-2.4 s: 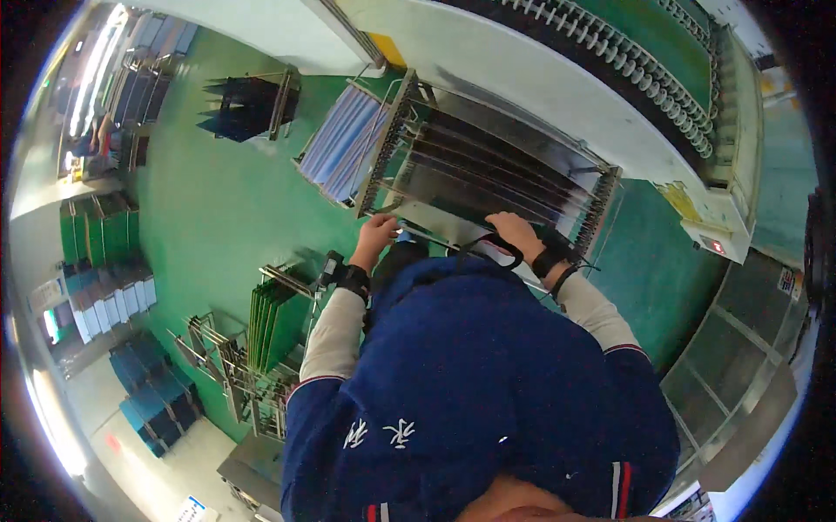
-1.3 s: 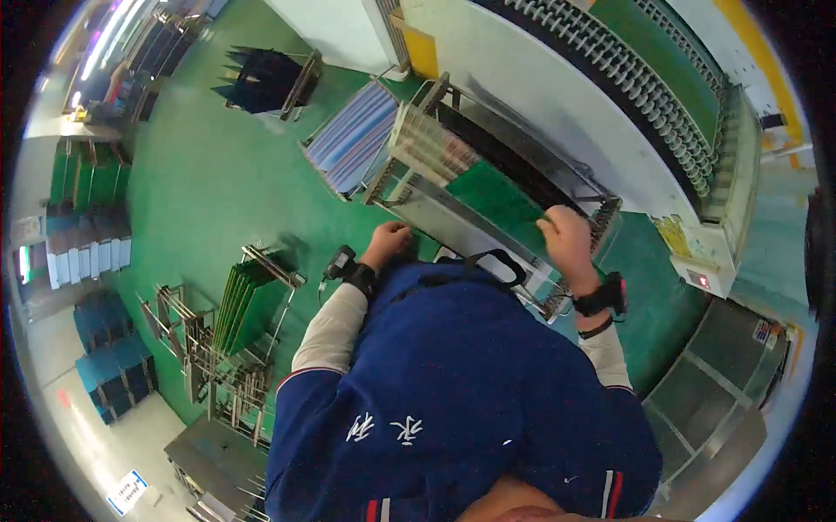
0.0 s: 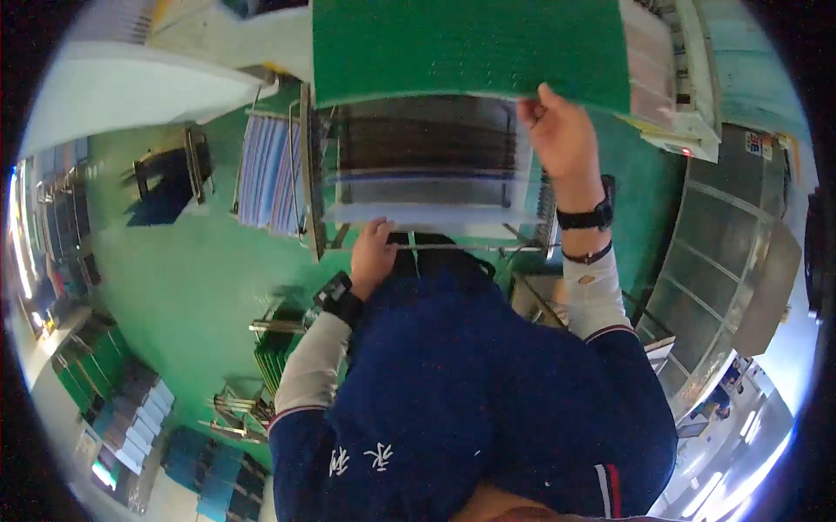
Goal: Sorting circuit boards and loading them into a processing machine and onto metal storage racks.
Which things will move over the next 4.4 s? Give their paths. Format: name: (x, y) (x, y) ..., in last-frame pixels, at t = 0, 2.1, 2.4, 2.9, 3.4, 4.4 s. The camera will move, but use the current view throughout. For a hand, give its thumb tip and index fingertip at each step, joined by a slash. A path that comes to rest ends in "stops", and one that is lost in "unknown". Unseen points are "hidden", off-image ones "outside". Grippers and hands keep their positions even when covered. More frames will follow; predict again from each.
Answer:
green circuit board with copper end: (490, 46) outside outside outside outside outside
left hand: (392, 246)/(390, 226) (398, 227)/(395, 220) stops
right hand: (546, 91)/(543, 81) (506, 4)/(492, 9) outside outside outside outside

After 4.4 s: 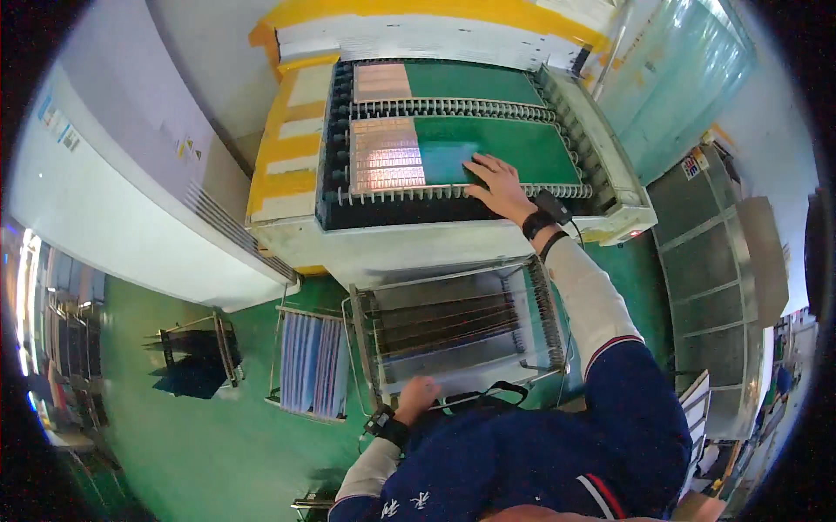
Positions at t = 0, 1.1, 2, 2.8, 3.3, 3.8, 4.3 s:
green circuit board with copper end: (460, 150) (479, 116) stops
left hand: (439, 388)/(435, 389) (466, 383)/(459, 372) (459, 395)/(449, 376) (436, 394)/(435, 372) (444, 395)/(439, 372) (440, 396)/(434, 374) (444, 393)/(441, 373)
right hand: (469, 190)/(468, 164) (570, 253)/(569, 251) (613, 252)/(614, 253) (605, 245)/(604, 247) stops

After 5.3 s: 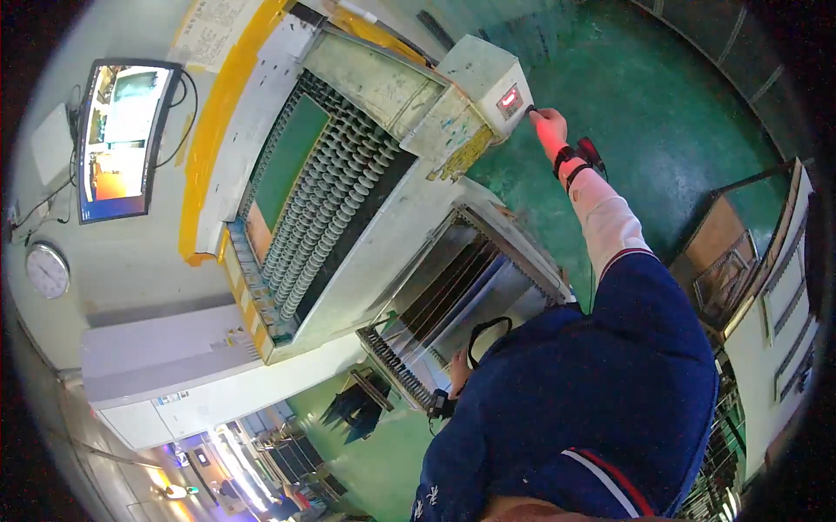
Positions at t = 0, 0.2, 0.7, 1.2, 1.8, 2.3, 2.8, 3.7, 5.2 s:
left hand: (476, 360)/(465, 345) (477, 362)/(466, 346) (475, 360)/(466, 346) (477, 362)/(466, 347) (484, 365)/(470, 349) (490, 363)/(470, 347) (490, 361)/(471, 346) (476, 361)/(463, 346) (456, 361)/(436, 344)
right hand: (532, 113)/(538, 113) (533, 113)/(540, 113) (533, 113)/(538, 112) (533, 114)/(539, 112) (533, 123)/(540, 121) (521, 205)/(525, 205) (485, 238)/(488, 232) (460, 303)/(455, 299) (453, 300)/(453, 297)

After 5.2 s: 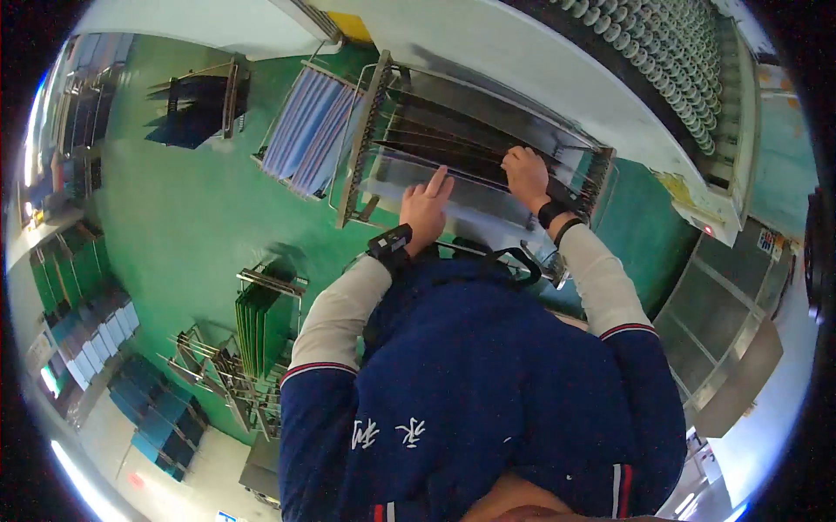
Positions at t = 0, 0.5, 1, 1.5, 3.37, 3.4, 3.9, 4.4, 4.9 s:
bunch of black circuit boards: hidden hidden hidden hidden (457, 119) (456, 118) (476, 110) (505, 92) (499, 91)
left hand: (440, 213)/(452, 179) (440, 205)/(450, 179) (441, 208)/(450, 181) (439, 208)/(449, 184) (452, 196)/(456, 174) stops
right hand: (504, 167)/(506, 165) (514, 172)/(516, 169) (499, 212)/(499, 196) (502, 193)/(504, 179) (511, 141)/(515, 139) (513, 140)/(518, 137) (542, 125)/(553, 121) (563, 106)/(573, 109) (553, 103)/(571, 106)

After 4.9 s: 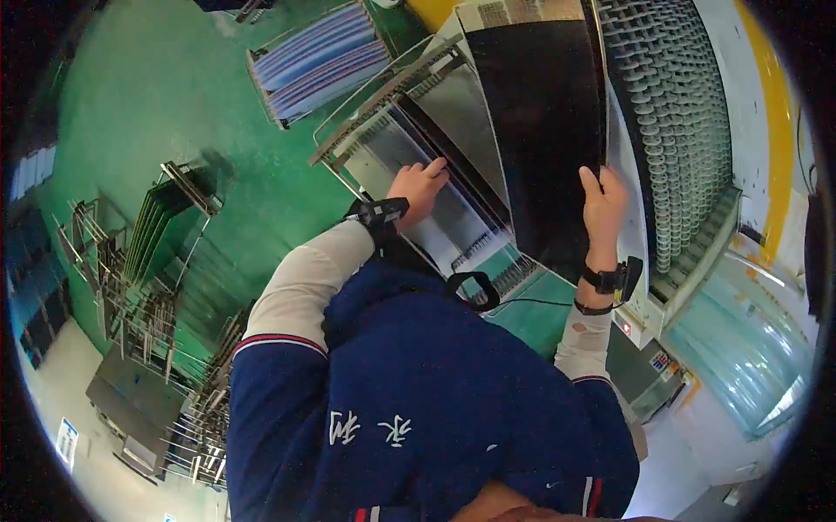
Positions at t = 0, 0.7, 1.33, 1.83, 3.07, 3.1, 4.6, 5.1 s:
bunch of black circuit boards: (545, 134) (503, 131) (504, 129) (500, 132) (494, 131) stops
right hand: (583, 172)/(592, 183) (544, 186)/(550, 184) (551, 189)/(556, 187) (551, 181)/(554, 176) (535, 185)/(538, 180) (534, 184)/(537, 180) (536, 174)/(540, 170) (531, 174)/(537, 169)

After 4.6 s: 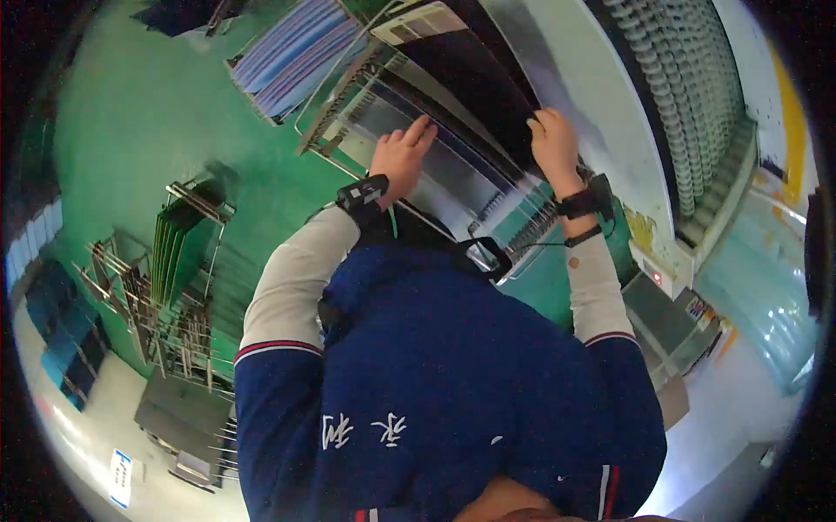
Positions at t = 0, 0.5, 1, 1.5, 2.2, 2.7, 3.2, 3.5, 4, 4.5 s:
bunch of black circuit boards: (477, 76) (477, 81) (478, 77) (474, 71) (479, 82) (503, 100) (497, 110) (497, 103) (484, 83) (477, 82)
left hand: (415, 160)/(435, 130) (409, 158)/(427, 127) (370, 190)/(378, 163) (367, 205)/(371, 183) (368, 207)/(370, 185) (367, 203)/(366, 183) (363, 197)/(362, 177) (363, 194)/(362, 174) (372, 182)/(369, 168) (377, 189)/(377, 174)
right hand: (533, 121)/(538, 116) (529, 122)/(535, 116) (527, 120)/(533, 114) (523, 126)/(527, 122) (520, 135)/(520, 129) (515, 134)/(519, 131) (509, 133)/(511, 131) (509, 130)/(510, 131) (519, 129)/(523, 129) (523, 126)/(530, 123)

